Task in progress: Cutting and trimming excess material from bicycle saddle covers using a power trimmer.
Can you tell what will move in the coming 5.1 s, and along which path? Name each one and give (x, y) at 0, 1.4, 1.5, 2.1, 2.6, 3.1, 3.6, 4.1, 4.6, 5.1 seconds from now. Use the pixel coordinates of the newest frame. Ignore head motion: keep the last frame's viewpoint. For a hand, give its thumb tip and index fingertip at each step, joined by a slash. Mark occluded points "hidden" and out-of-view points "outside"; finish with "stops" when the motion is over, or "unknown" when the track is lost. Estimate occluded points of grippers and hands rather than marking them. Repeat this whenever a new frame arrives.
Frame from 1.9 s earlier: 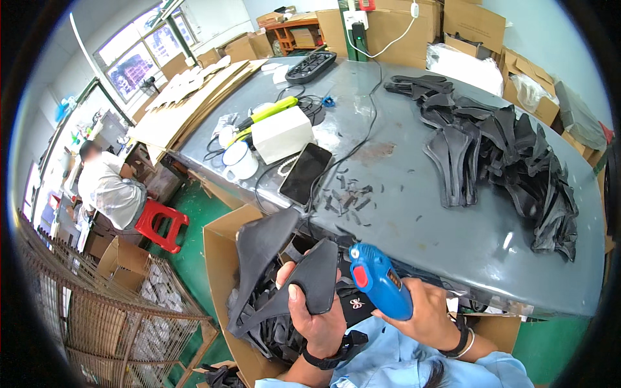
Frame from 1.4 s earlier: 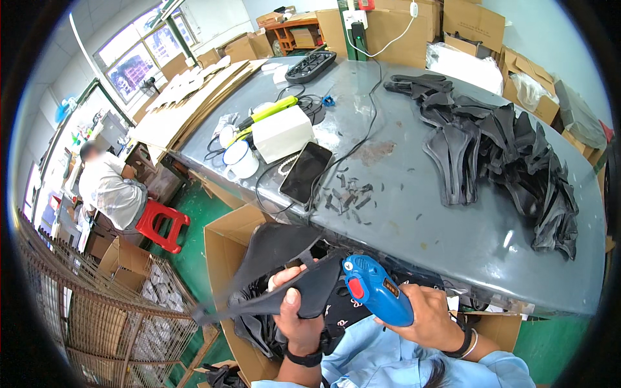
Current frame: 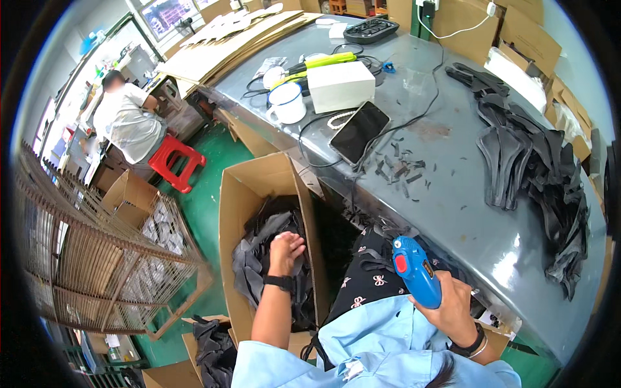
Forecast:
blue electric trimmer: (416, 273) (513, 227) (509, 225) (503, 231) (499, 223) (419, 276) (408, 280) (462, 213) (480, 214) (485, 204)
black saddle cover: (499, 163) (449, 246) (442, 249) (426, 272) (422, 269) (375, 226) (382, 230) (404, 277) (390, 269) (372, 279)
left hand: (290, 233)/(291, 232) (417, 286)/(415, 282) (410, 300)/(409, 294) (410, 260)/(413, 248) (404, 263)/(411, 244) (348, 273)/(381, 221) (365, 292)/(372, 234) (397, 259)/(398, 254) (404, 266)/(425, 239) (399, 268)/(416, 234)
right hand: (413, 301)/(434, 278) (491, 245)/(504, 242) (487, 245)/(502, 242) (480, 266)/(493, 246) (479, 259)/(490, 235) (410, 307)/(436, 281) (397, 319)/(426, 287) (439, 264)/(461, 233) (461, 272)/(472, 229) (456, 245)/(476, 224)

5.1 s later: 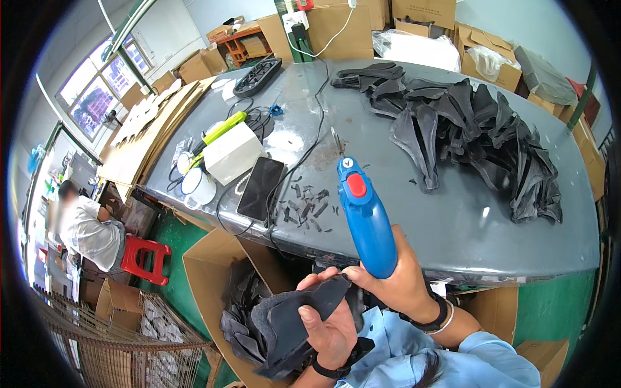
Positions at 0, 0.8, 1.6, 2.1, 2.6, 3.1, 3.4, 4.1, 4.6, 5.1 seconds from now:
blue electric trimmer: (367, 219) (336, 307) (346, 298) (341, 301) (341, 305) (339, 313) (340, 314) (339, 301) (342, 304) (345, 303)
black saddle cover: (296, 320) (246, 331) (229, 312) (233, 314) (204, 284) (257, 296) (272, 299) (255, 333) (254, 339) (224, 331)
left hand: (294, 311)/(308, 275) (238, 330)/(238, 280) (247, 301)/(234, 275) (267, 290)/(252, 270) (282, 289)/(280, 272) (324, 285)/(318, 269) (337, 304)/(330, 279) (239, 291)/(235, 280) (275, 294)/(264, 278) (275, 298)/(278, 284)
right hand: (342, 273)/(370, 239) (341, 343)/(358, 305) (354, 328)/(368, 297) (349, 336)/(362, 300) (361, 328)/(363, 300) (349, 348)/(358, 311) (351, 352)/(356, 312) (352, 332)/(361, 300) (355, 335)/(365, 304) (369, 324)/(369, 299)

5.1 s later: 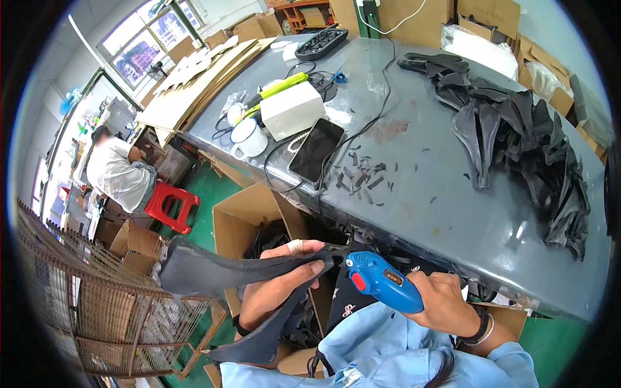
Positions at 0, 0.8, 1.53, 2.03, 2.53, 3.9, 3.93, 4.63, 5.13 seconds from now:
blue electric trimmer: (383, 281) (377, 285) (375, 285) (374, 280) (372, 291) (392, 270) (393, 270) (385, 278) (397, 268)
black saddle cover: (254, 289) (271, 261) (295, 278) (302, 281) (316, 284) (293, 263) (291, 262) (302, 233) hidden
left hand: (319, 262)/(324, 248) (341, 267)/(342, 246) (295, 258)/(274, 237) (313, 263)/(292, 238) (332, 272)/(341, 253) (305, 279)/(305, 250) (305, 277)/(305, 248) (314, 249)/(308, 238) (284, 259)/(286, 255)
right hand: (400, 308)/(408, 282) (394, 311)/(402, 287) (381, 315)/(396, 287) (387, 308)/(397, 283) (388, 320)/(395, 289) (389, 305)/(413, 276) (391, 304)/(414, 276) (397, 305)/(408, 279) (394, 301)/(415, 274)

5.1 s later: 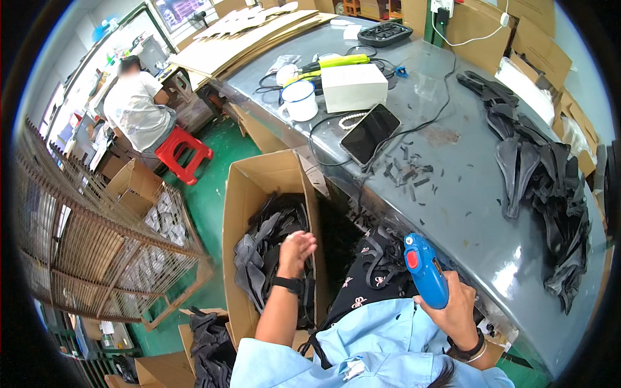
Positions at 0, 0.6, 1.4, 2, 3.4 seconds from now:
blue electric trimmer: (426, 271) (450, 276) (523, 260) (459, 260) (508, 215)
black saddle cover: (516, 172) (516, 172) (490, 200) (395, 223) (443, 268)
left hand: (299, 234)/(301, 231) (491, 184)/(487, 182) (485, 224)/(477, 224) (363, 216)/(393, 211) (433, 280)/(425, 260)
right hand: (414, 302)/(442, 280) (435, 302)/(461, 282) (488, 277)/(506, 269) (436, 292)/(459, 275) (476, 257)/(496, 234)

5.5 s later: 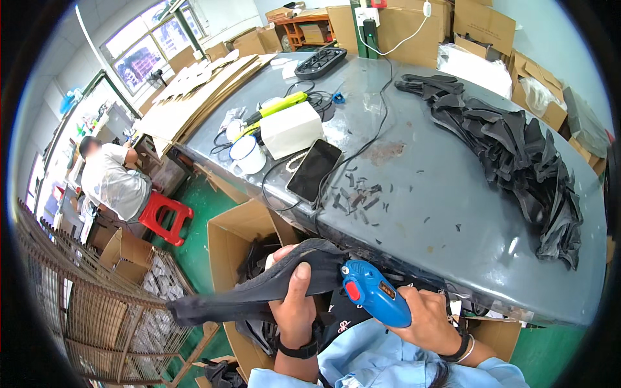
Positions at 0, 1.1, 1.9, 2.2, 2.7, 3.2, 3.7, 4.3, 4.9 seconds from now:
blue electric trimmer: (376, 293) (368, 305) (373, 302) (376, 293) (376, 295) (383, 298) (372, 308) (373, 300) (368, 303)
black saddle cover: (267, 286) (288, 275) (313, 276) (294, 305) (292, 317) (256, 303) (259, 295) (286, 281) (300, 299)
left hand: (303, 265)/(291, 245) (355, 276)/(348, 257) (328, 271)/(344, 240) (293, 258)/(287, 243) (320, 273)/(312, 254) (321, 283)/(328, 268) (339, 292)/(350, 275) (278, 255)/(261, 228) (299, 279)/(282, 261)
right hand: (382, 321)/(398, 295) (379, 333)/(388, 304) (383, 335)/(389, 297) (380, 328)/(399, 296) (384, 323)/(397, 295) (399, 319)/(406, 297) (394, 331)/(396, 307) (388, 323)/(396, 301) (375, 329)/(387, 303)

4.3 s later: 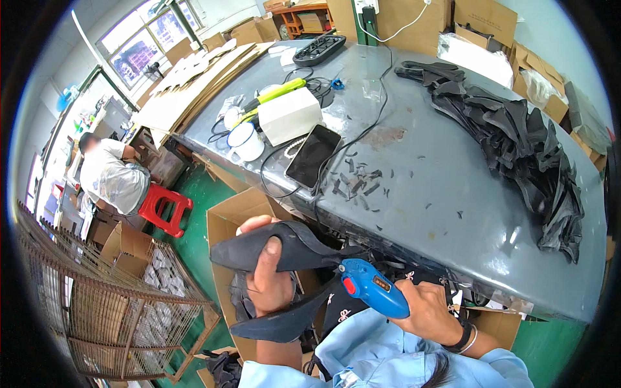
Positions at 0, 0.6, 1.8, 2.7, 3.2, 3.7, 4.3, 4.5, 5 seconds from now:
blue electric trimmer: (374, 288) (368, 292) (375, 289) (386, 276) (383, 284) (406, 271) (391, 277) (402, 276) (447, 281)
black saddle cover: (283, 270) (298, 287) (335, 312) (287, 255) (281, 245) (291, 252) hidden hidden hidden
left hand: (275, 242)/(257, 215) (297, 267)/(279, 248) (348, 297)/(356, 262) (291, 268)/(297, 251) (318, 263)/(317, 248) (285, 256)/(287, 253) (336, 235)/(337, 232) (406, 183)/(408, 184) (499, 132)/(482, 142)
right hand: (389, 313)/(397, 290) (376, 319)/(388, 292) (388, 316)/(398, 289) (394, 300)/(409, 278) (397, 308)/(407, 284) (401, 298)/(419, 274) (392, 304)/(411, 279) (399, 302)/(421, 279) (428, 306)/(457, 281)

